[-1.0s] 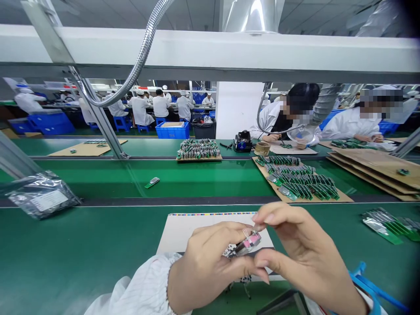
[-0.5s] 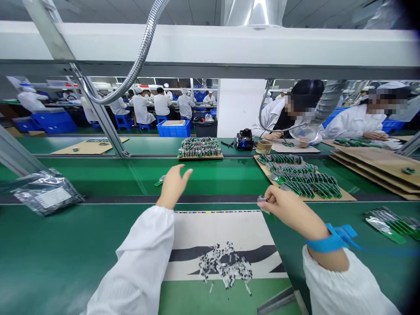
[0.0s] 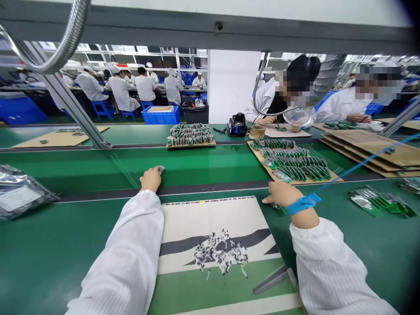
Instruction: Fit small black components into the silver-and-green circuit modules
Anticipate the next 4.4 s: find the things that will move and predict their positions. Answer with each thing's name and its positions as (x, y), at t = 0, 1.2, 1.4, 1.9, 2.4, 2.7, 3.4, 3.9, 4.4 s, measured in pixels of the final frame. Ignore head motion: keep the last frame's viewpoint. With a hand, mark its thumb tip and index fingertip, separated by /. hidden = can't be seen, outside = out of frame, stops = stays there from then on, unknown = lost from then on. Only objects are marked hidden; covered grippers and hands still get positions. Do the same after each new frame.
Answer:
silver-and-green circuit module: (160, 170) hidden hidden hidden hidden hidden (246, 229) (246, 235) (246, 235)
small black component with white strip: hidden hidden hidden hidden (236, 200) (249, 200) (260, 220) (254, 221) (253, 222)
left hand: (163, 171)/(160, 167) (203, 175)/(202, 162) (207, 180)/(205, 166) (216, 189)/(214, 173) (229, 201)/(226, 180) (232, 204)/(233, 186) (244, 237)/(255, 209) (244, 249)/(264, 218) (245, 249)/(262, 220)
right hand: (262, 198)/(265, 194) (217, 230)/(219, 229) (217, 232)/(221, 234) (219, 220)/(219, 223) (245, 198)/(243, 201) (257, 208)/(258, 207) (270, 219)/(264, 228) (274, 223)/(271, 240) (271, 227)/(273, 241)

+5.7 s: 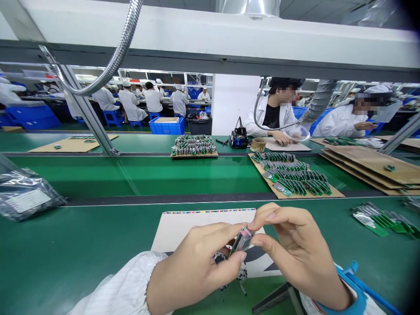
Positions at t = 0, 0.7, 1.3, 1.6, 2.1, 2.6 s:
silver-and-green circuit module: (241, 242) (240, 238) (238, 229) (267, 192) (267, 212) (261, 206)
left hand: (242, 256)/(261, 233) (235, 249)/(251, 231) (236, 240)/(249, 220) (220, 199)/(219, 185) (197, 191)/(196, 190) (193, 190)/(193, 189)
right hand: (260, 233)/(265, 225) (251, 230)/(256, 225) (243, 228)/(244, 218) (269, 192)/(269, 189) (265, 206)/(268, 204) (257, 208)/(263, 199)

